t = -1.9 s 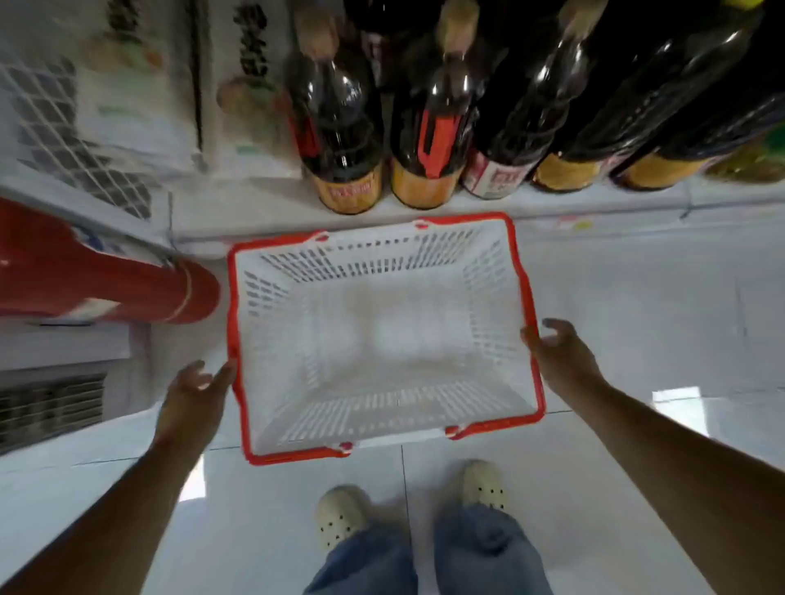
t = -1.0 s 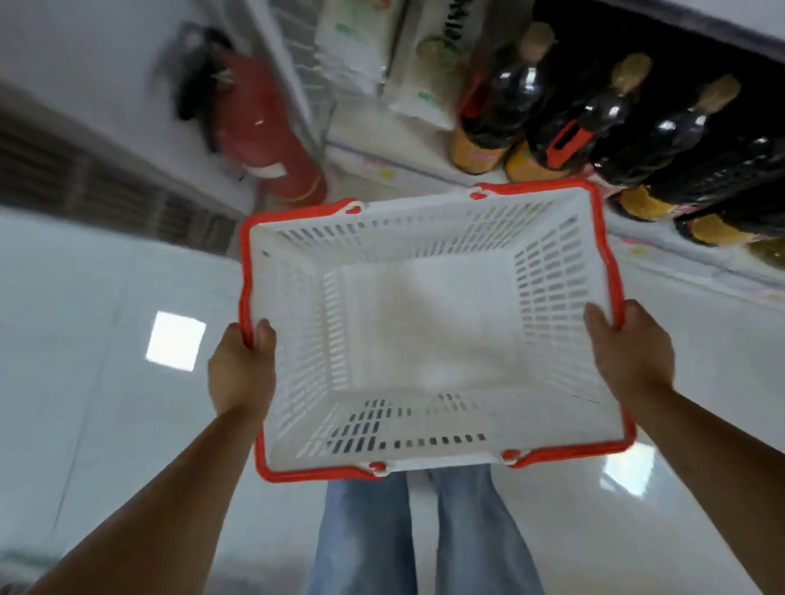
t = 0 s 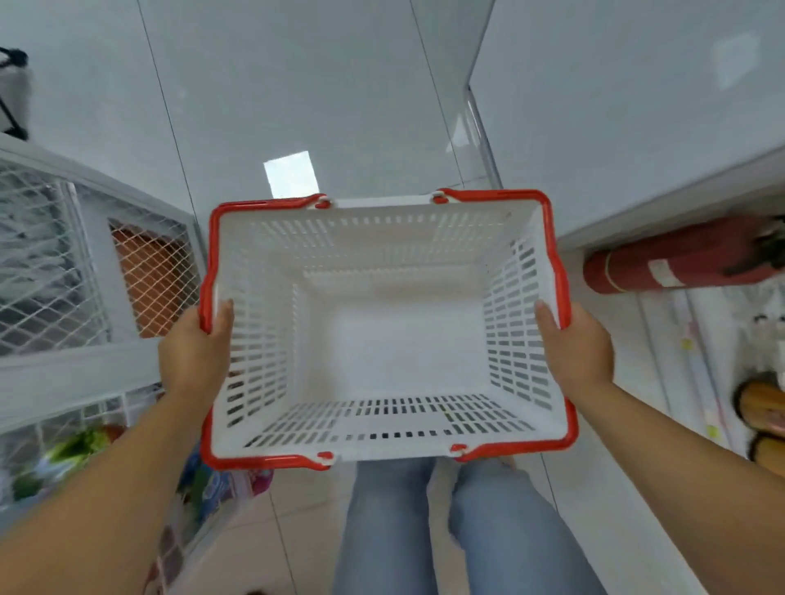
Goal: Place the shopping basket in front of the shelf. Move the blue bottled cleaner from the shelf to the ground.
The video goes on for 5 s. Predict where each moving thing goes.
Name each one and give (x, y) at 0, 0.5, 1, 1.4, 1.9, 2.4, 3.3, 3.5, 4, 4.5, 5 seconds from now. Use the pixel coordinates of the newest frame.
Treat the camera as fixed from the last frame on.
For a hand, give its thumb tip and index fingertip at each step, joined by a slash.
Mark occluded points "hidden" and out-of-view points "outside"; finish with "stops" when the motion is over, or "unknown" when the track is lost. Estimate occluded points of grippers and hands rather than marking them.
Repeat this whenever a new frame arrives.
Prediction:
white shopping basket with red handles: (386, 329) (292, 77) outside outside outside outside outside stops
left hand: (230, 302)/(233, 325) (101, 14)/(111, 65) outside outside outside outside outside outside outside outside outside
right hand: (540, 303)/(545, 323) (442, 11)/(448, 61) outside outside outside outside outside outside outside outside outside

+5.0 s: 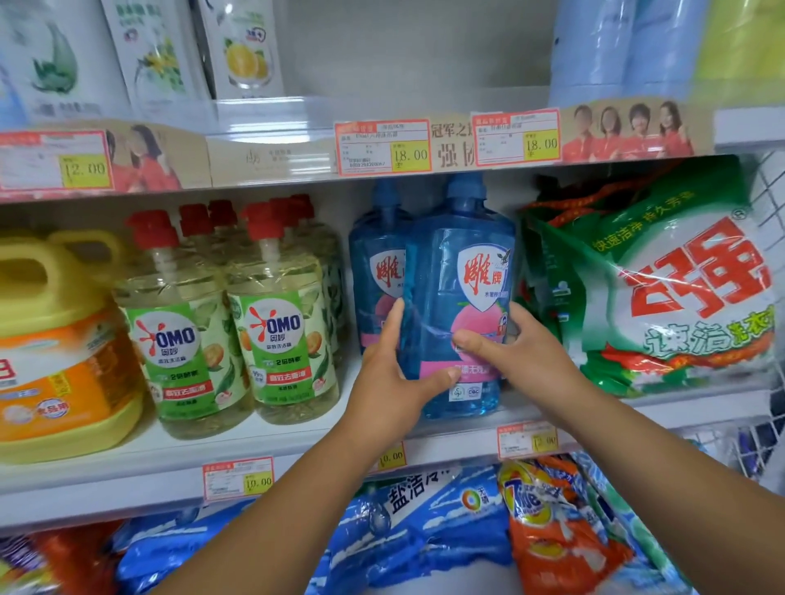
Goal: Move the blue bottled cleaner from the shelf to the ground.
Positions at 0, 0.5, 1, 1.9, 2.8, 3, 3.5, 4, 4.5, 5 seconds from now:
blue pump bottle of cleaner: (462, 307) (481, 312) (412, 455) (429, 498) (454, 555) (442, 578) (480, 587) outside outside outside
left hand: (469, 372)/(402, 290) (475, 367)/(438, 296) (419, 593)/(376, 452) outside/(343, 510) outside/(397, 533) outside/(420, 579) outside/(432, 578) outside outside (508, 535)/(511, 484)
right hand: (451, 336)/(466, 309) (476, 329)/(476, 325) (416, 464)/(480, 341) (452, 470)/(463, 407) (502, 510)/(478, 418) (490, 536)/(454, 436) (535, 569)/(494, 472) outside outside (649, 496)/(661, 497)

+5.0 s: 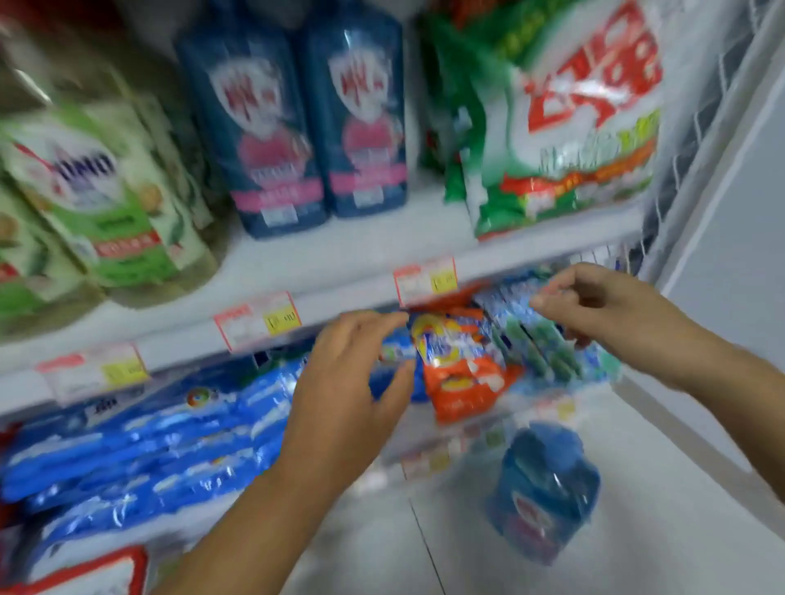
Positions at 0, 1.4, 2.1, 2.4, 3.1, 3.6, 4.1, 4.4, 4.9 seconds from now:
blue pump bottle of cleaner: (356, 110) (356, 105) (329, 294) (316, 365) (359, 373) (361, 368) (371, 370) (400, 376) (403, 386)
left hand: (403, 363)/(403, 317) (318, 276)/(288, 277) (307, 427)/(309, 334) (328, 505)/(273, 385) (328, 509)/(283, 383) (350, 519)/(281, 422) (346, 523)/(310, 417) (351, 553)/(303, 379) (382, 560)/(327, 420)
right hand: (529, 303)/(541, 305) (334, 128)/(373, 105) (306, 303)/(315, 264) (300, 289)/(343, 261) (344, 337)/(347, 274) (333, 405)/(337, 300) (334, 399)/(339, 290) (391, 403)/(370, 286) (385, 418)/(382, 340)

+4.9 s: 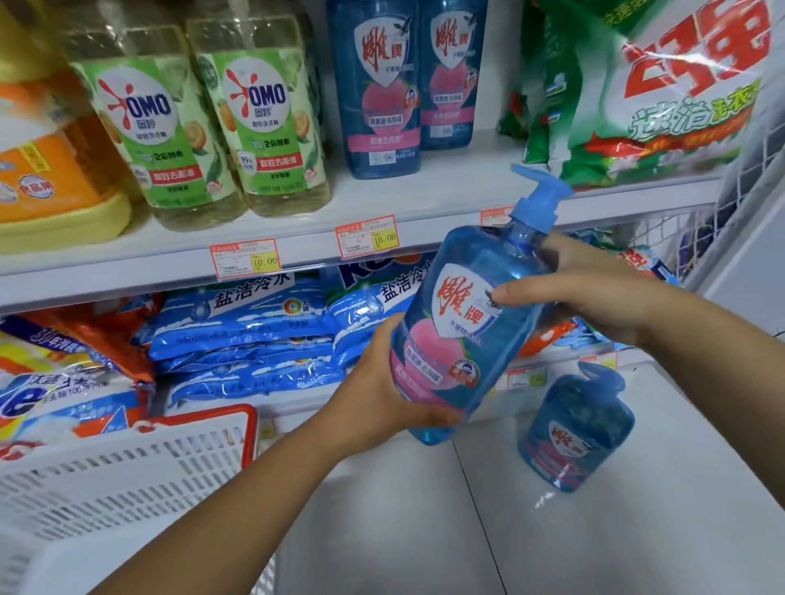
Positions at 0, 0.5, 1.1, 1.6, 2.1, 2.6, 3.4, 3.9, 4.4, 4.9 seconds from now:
blue pump bottle of cleaner: (466, 325) (496, 422) (506, 438) stops
blue pump bottle of cleaner: (377, 86) (377, 86) (377, 86) (377, 86) (381, 73) (404, 78) (386, 251) (415, 277) (411, 272) (405, 257)
left hand: (462, 422)/(425, 319) (497, 446)/(481, 382) (489, 415)/(495, 378) (402, 224)/(385, 204) (402, 229)/(380, 214) (401, 227)/(378, 216) (393, 349)/(358, 282) (406, 372)/(373, 276) (401, 362)/(353, 270) (415, 357)/(360, 275)
right hand: (486, 307)/(480, 257) (502, 442)/(503, 374) (523, 441)/(502, 389) (433, 128)/(446, 102) (364, 120)/(410, 72) (381, 101)/(433, 47) (403, 212)/(441, 165) (439, 221)/(446, 178) (440, 221)/(449, 170) (426, 188)/(434, 179)

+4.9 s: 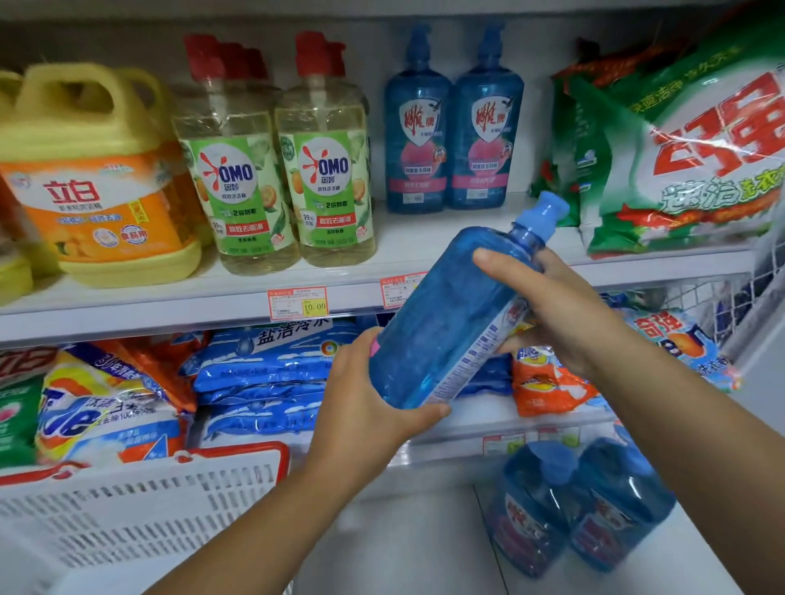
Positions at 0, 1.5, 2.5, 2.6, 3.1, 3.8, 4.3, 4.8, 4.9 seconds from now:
blue pump bottle of cleaner: (456, 317) (441, 443) (445, 500) stops
blue pump bottle of cleaner: (485, 133) (485, 133) (485, 133) (485, 133) (485, 133) (490, 125) (493, 84) (457, 285) (464, 296)
left hand: (454, 409)/(406, 326) (404, 480)/(397, 420) (388, 367)/(389, 340) (409, 298)/(410, 270) (446, 264)/(423, 263) (443, 265)/(421, 264) (450, 240)/(404, 194) (449, 407)/(401, 324) (457, 423)/(405, 326)
right hand: (474, 255)/(478, 244) (435, 444)/(436, 388) (465, 357)/(462, 345) (498, 265)/(489, 264) (468, 172)/(508, 143) (473, 181)/(511, 140) (476, 157)/(480, 162) (455, 228)/(503, 205) (463, 245)/(503, 217)

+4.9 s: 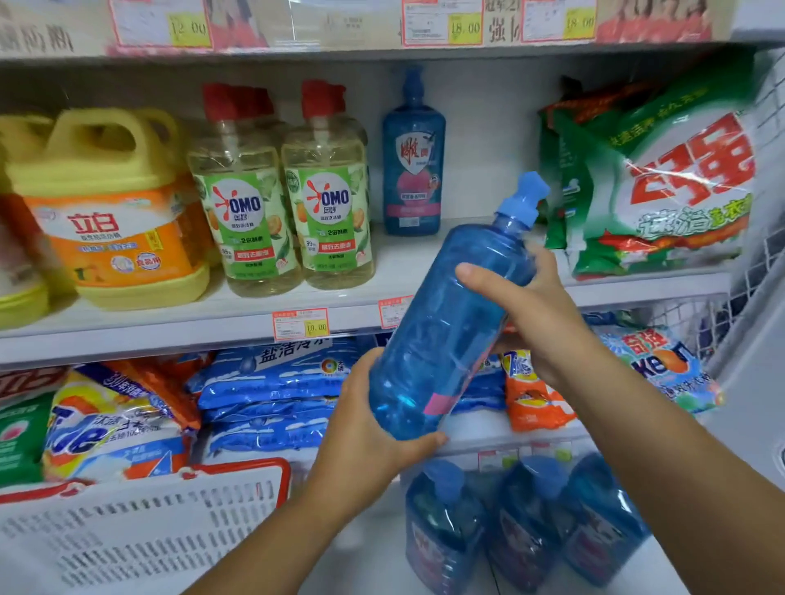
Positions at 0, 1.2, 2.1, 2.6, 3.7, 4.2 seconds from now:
blue pump bottle of cleaner: (451, 325) (459, 333) (508, 359) (675, 542) (605, 500) hidden
left hand: (449, 437)/(401, 347) (434, 417)/(394, 351) (486, 470)/(447, 355) (500, 525)/(482, 465) (458, 306)/(446, 272) (432, 295)/(413, 287)
right hand: (453, 274)/(490, 245) (477, 280)/(490, 253) (530, 341)/(519, 303) (672, 548)/(660, 476) (545, 291)/(540, 282) (407, 196)/(447, 162)

